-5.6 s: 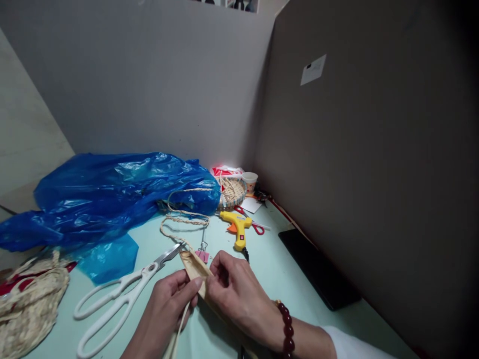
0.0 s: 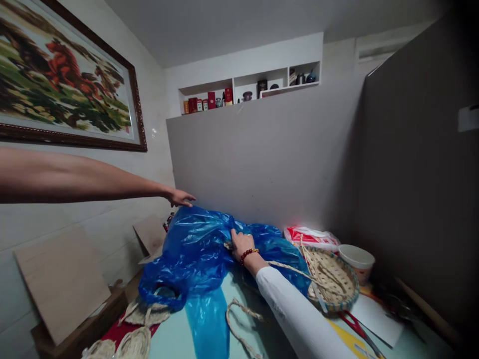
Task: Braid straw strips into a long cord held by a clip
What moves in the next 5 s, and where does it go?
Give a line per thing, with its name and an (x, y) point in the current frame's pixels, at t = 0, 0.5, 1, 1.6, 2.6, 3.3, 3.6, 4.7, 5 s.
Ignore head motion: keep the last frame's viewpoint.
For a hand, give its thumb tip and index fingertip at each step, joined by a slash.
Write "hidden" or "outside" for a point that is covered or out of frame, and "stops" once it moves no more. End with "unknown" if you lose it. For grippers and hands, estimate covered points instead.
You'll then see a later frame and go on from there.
braided straw cord with loose strands: hidden (229, 317) (229, 319) (232, 332) outside outside outside outside outside
blue plastic bag: (213, 251) (220, 240) (222, 237) (215, 249) (223, 231) stops
right hand: (231, 247)/(233, 239) (234, 251)/(237, 234) (238, 255)/(240, 226) (242, 238)/(241, 224) outside outside outside outside outside

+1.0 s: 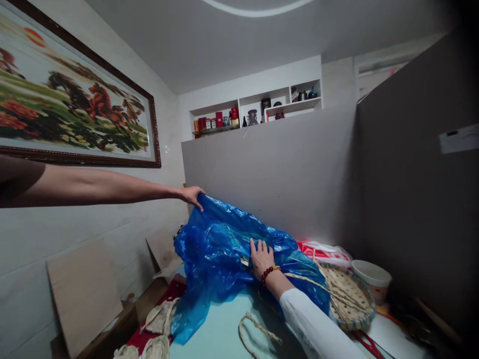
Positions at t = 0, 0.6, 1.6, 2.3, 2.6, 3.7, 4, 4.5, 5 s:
braided straw cord with loose strands: (244, 335) (247, 344) outside outside outside outside outside outside outside
blue plastic bag: (234, 251) (228, 263) (248, 261) stops
left hand: (209, 191)/(211, 191) (221, 224)/(225, 225) outside outside outside outside outside outside outside
right hand: (250, 269)/(251, 240) (253, 252)/(252, 238) outside outside outside outside outside outside outside

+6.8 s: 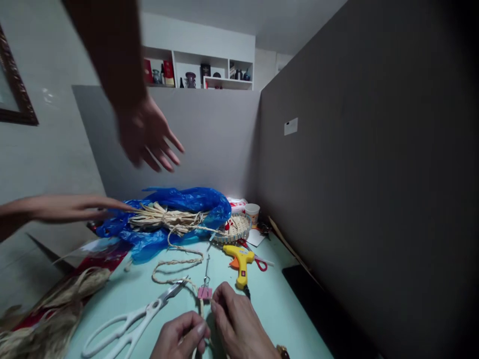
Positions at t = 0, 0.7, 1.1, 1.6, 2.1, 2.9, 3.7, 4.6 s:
right hand: (216, 299)/(215, 307) (222, 300)/(221, 310) (219, 321)/(215, 330) (216, 321)/(214, 336) (206, 325)/(206, 339) (217, 310)/(216, 321) (214, 322)/(216, 342) (213, 323)/(216, 333)

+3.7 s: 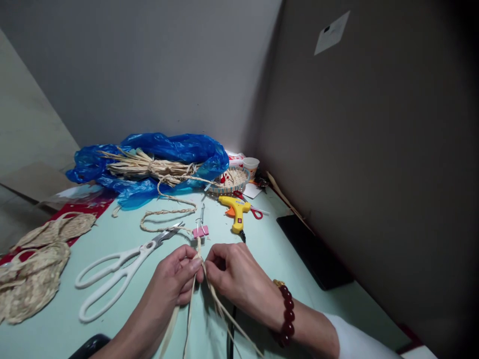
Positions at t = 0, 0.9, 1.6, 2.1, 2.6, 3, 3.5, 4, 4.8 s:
left hand: (210, 253)/(199, 265) (208, 256)/(204, 258) (208, 258)/(208, 258) (207, 261)/(208, 259) (208, 256)/(208, 262) (207, 258)/(204, 255) (204, 253)/(190, 250) (201, 252)/(195, 256) (203, 261)/(202, 275)
right hand: (210, 262)/(212, 277) (210, 263)/(213, 272) (209, 265)/(205, 279) (208, 264)/(205, 281) (208, 262)/(209, 255) (203, 261)/(199, 271) (200, 254)/(196, 270) (199, 259)/(195, 265) (205, 259)/(198, 277)

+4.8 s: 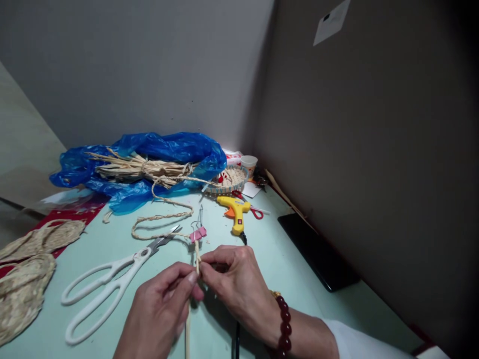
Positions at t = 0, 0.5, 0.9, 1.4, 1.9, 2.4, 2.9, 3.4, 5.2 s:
left hand: (202, 270)/(201, 284) (206, 276)/(210, 277) (198, 265)/(194, 258) (205, 268)/(198, 272) (207, 265)/(202, 272) (207, 271)/(199, 279) (204, 263)/(201, 270) (203, 261)/(197, 262) (203, 272)/(196, 281)
right hand: (204, 267)/(197, 287) (199, 264)/(194, 276) (199, 261)/(195, 266) (201, 263)/(191, 268) (208, 270)/(206, 287) (212, 273)/(211, 288) (205, 289)/(199, 289) (209, 281)/(196, 277) (205, 272)/(202, 289)

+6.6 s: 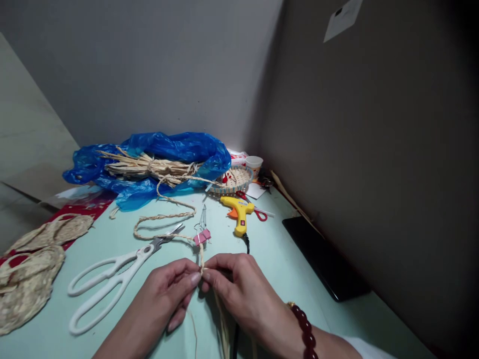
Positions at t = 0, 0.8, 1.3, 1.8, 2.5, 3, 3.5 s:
left hand: (209, 269)/(204, 287) (207, 272)/(195, 295) (204, 274)/(198, 291) (206, 283)/(201, 298) (208, 280)/(202, 294) unknown
right hand: (206, 272)/(198, 292) (210, 302)/(207, 306) (193, 301)/(208, 312) (203, 266)/(204, 276) (211, 271)/(206, 277) (209, 273)/(205, 277) (244, 208)/(237, 211)

